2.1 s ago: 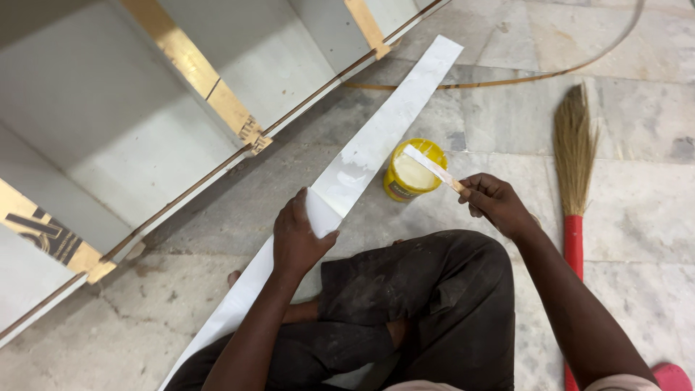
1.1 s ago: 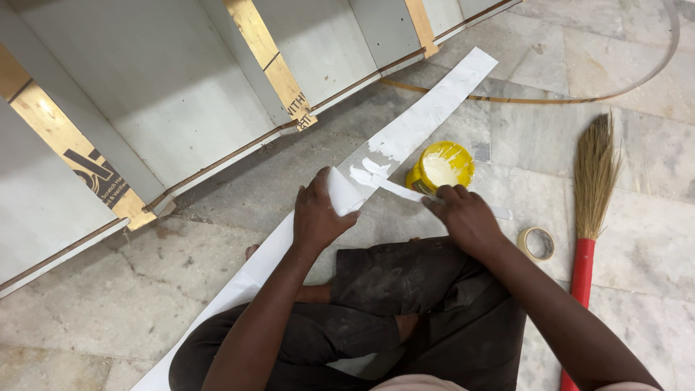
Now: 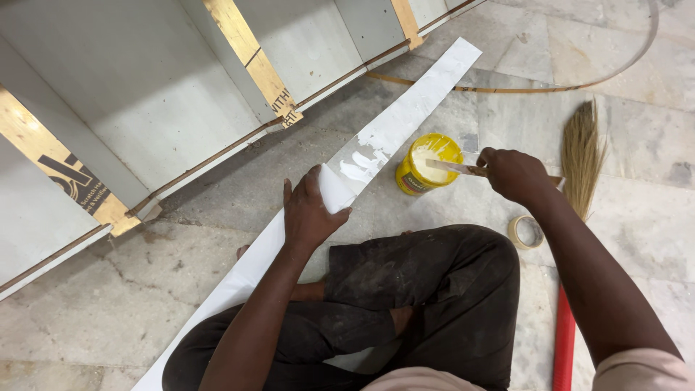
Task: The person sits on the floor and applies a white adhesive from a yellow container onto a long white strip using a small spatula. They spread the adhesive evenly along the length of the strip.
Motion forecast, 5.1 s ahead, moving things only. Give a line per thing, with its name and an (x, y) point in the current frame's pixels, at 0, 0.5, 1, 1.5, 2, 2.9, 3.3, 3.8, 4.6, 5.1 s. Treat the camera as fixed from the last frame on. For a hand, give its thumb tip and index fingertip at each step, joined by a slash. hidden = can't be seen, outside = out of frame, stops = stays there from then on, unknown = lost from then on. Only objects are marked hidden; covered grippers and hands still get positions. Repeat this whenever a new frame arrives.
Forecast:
long white laminate strip: (337, 187) (338, 185) (331, 195) (321, 203) (299, 221) (276, 240) (296, 222) (307, 213) stops
left hand: (348, 211)/(316, 165) (349, 213)/(320, 166) (345, 215)/(317, 168) (330, 227)/(307, 181) (178, 310)/(176, 282) (217, 299)/(173, 261) (301, 257)/(270, 203) (301, 248)/(276, 203) stops
right hand: (489, 168)/(483, 165) (473, 169)/(469, 165) (373, 202)/(344, 155) (359, 206)/(322, 161) (354, 203)/(319, 159) (354, 202)/(319, 158) (354, 201)/(322, 156) (411, 171)/(408, 134) (483, 158)/(481, 156) (475, 177)/(468, 163)

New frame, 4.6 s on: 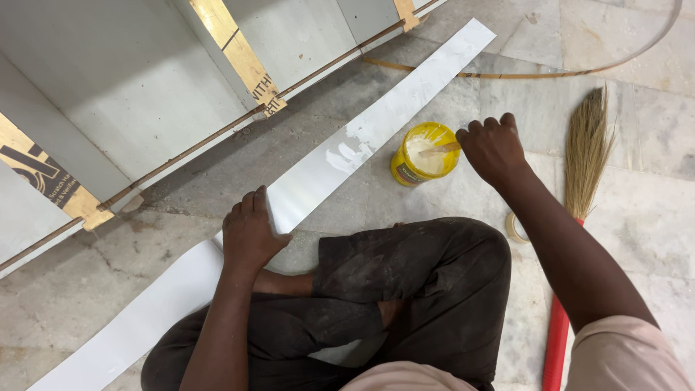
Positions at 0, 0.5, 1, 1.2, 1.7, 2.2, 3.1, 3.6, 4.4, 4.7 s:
flat wooden spatula stick: (447, 148) (445, 154) (463, 171) (462, 174) (468, 167) (463, 162) (376, 166) (346, 185) (340, 189) (329, 200)
left hand: (289, 237)/(261, 188) (290, 237)/(260, 187) (290, 237)/(261, 187) (291, 237)/(263, 187) (291, 238)/(263, 187) (292, 238)/(263, 188) (293, 229)/(262, 178) (293, 227)/(261, 175) (294, 226)/(257, 173) (293, 227)/(255, 173)
right hand: (474, 144)/(472, 142) (465, 163)/(459, 148) (491, 202)/(489, 193) (485, 202)/(489, 197) (498, 193)/(503, 191) (486, 198)/(481, 193) (419, 197)/(419, 183) (397, 211)/(374, 189) (382, 210)/(366, 189) (368, 213)/(358, 199)

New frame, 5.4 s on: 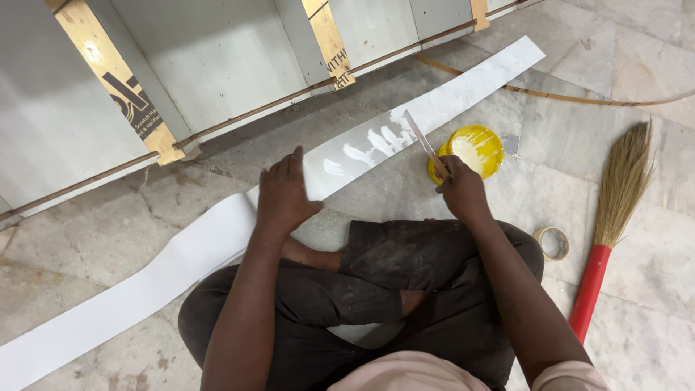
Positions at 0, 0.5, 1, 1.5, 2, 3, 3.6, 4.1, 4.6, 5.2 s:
flat wooden spatula stick: (426, 144) (401, 147) (381, 154) (391, 135) (401, 131) (378, 130) (412, 125) (378, 147) (377, 140) (341, 149)
left hand: (321, 206)/(297, 148) (308, 215)/(283, 151) (310, 213)/(287, 151) (312, 213)/(290, 153) (312, 212)/(291, 153) (313, 210)/(293, 152) stops
right hand: (442, 181)/(441, 158) (424, 175)/(417, 155) (407, 186)/(398, 163) (413, 170)/(404, 151) (421, 163)/(414, 148) (405, 155)/(394, 142) (422, 160)/(421, 144) (398, 176)/(393, 160) (406, 170)/(396, 151) (380, 178)/(366, 159)

